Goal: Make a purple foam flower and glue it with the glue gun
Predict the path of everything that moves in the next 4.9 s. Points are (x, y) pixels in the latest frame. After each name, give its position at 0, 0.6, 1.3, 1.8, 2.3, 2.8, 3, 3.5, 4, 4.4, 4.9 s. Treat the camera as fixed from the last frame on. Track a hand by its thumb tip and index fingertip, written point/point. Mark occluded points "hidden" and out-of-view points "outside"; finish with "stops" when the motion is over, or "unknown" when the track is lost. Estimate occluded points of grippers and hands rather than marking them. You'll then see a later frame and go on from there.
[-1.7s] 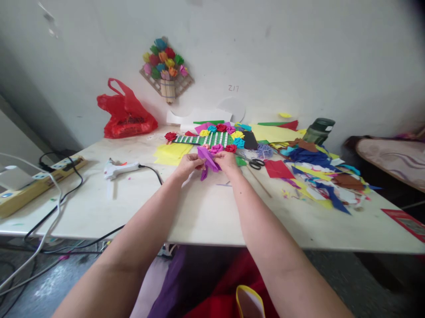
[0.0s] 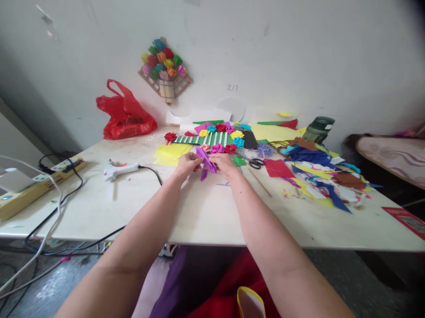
left hand: (206, 158)/(199, 162) (206, 158)/(200, 161) (204, 164)/(202, 161) (203, 162)/(201, 161) (204, 164)/(203, 162) (201, 162)/(201, 158) (200, 162)/(201, 158) (197, 161)/(200, 157) (201, 161)/(201, 158) (202, 165)/(203, 160) (202, 157)/(202, 155)
right hand: (208, 159)/(205, 156) (204, 158)/(203, 159) (204, 167)/(204, 167) (208, 163)/(209, 161) (209, 163)/(207, 160) (211, 161)/(208, 156) (213, 162)/(208, 156) (215, 161)/(209, 157) (210, 159)/(212, 157) (205, 165)/(208, 169) (206, 158)/(211, 166)

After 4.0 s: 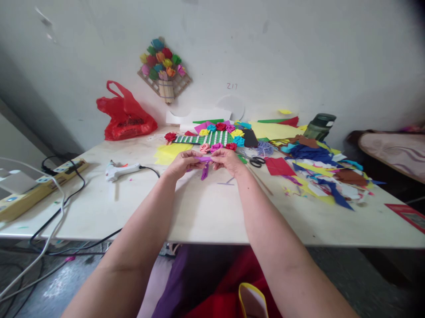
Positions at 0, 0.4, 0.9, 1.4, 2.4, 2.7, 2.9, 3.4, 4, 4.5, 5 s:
left hand: (201, 160)/(201, 157) (203, 164)/(204, 159) (203, 156)/(202, 154) (202, 152)/(196, 158) (198, 154)/(199, 157) (196, 154)/(199, 156) (196, 155)/(199, 157) (197, 154)/(200, 156) (197, 151)/(198, 155) (200, 153)/(200, 157) (195, 148)/(196, 153)
right hand: (210, 158)/(212, 156) (205, 164)/(209, 168) (207, 158)/(212, 165) (203, 157)/(205, 162) (202, 161)/(209, 167) (204, 167)/(209, 167) (203, 167)/(208, 169) (201, 168)/(203, 169) (206, 156)/(202, 158) (205, 159)/(203, 160) (203, 162)/(198, 162)

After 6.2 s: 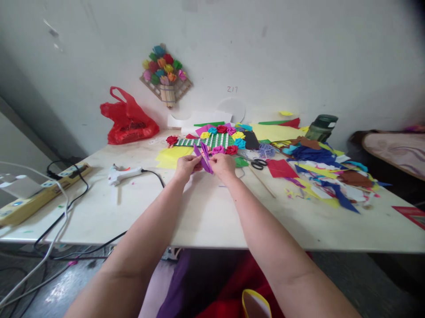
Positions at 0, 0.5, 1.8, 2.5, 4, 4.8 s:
folded purple foam petals: (205, 159) (202, 155) (204, 161) (202, 167) stops

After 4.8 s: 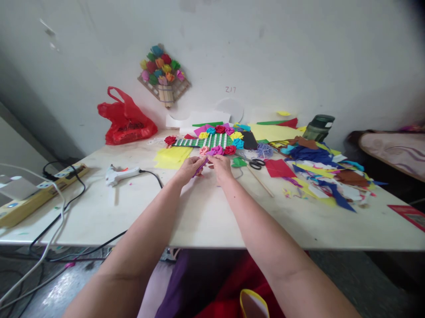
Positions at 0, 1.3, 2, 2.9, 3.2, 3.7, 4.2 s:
folded purple foam petals: (200, 166) (189, 157) (195, 162) (197, 163) (195, 163) (199, 163) (203, 165)
left hand: (207, 157)/(205, 166) (191, 152)/(188, 160) (199, 157)/(193, 165) (203, 159)/(197, 166) (199, 155)/(194, 163) (201, 157)/(196, 164) (203, 157)/(197, 162)
right hand: (208, 155)/(208, 159) (201, 165)/(199, 163) (204, 167)/(199, 165) (206, 171)/(203, 173) (207, 174)/(202, 173) (205, 170)/(203, 170) unknown

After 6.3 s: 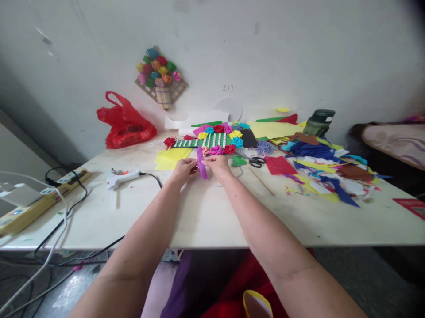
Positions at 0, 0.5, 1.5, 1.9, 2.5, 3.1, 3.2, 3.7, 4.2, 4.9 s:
folded purple foam petals: (201, 163) (202, 164) (200, 167) (203, 167) (202, 168) (200, 167) (200, 167) (201, 163) (208, 157) (207, 160)
right hand: (201, 161)/(203, 161) (202, 161)/(203, 161) (200, 154)/(204, 160) (203, 155)/(206, 160) (208, 153)/(210, 159) (203, 156)/(208, 162) (203, 155)/(208, 161) (204, 154)/(207, 159) (216, 145)/(217, 150) (235, 178)/(231, 179)

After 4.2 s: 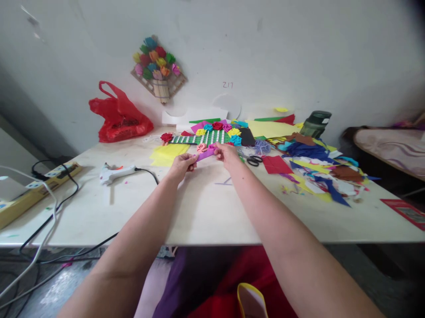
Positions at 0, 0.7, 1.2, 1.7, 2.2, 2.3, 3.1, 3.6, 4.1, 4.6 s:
folded purple foam petals: (205, 155) (204, 157) (200, 150) (201, 153) (202, 152) (201, 150) stops
short lavender string: (227, 180) (227, 176) (206, 165) (199, 178) (196, 181) (197, 175) stops
short lavender string: (222, 184) (222, 184) (222, 184) (222, 184) (222, 184) (222, 184) (222, 184) (220, 170) (217, 158) (214, 159)
left hand: (200, 157)/(195, 161) (201, 158)/(197, 164) (197, 153)/(197, 155) (197, 155)/(199, 155) (198, 154)/(198, 156) (197, 153)/(197, 154) (197, 152)/(198, 152) (195, 151)/(195, 152) stops
right hand: (214, 143)/(214, 147) (232, 176)/(228, 177) (211, 166)/(209, 166) (202, 178)/(200, 180) (199, 179)/(197, 181) (207, 166)/(205, 167) (239, 164)/(239, 160) (204, 172)/(206, 165) (225, 161)/(225, 159) (219, 161)/(217, 159)

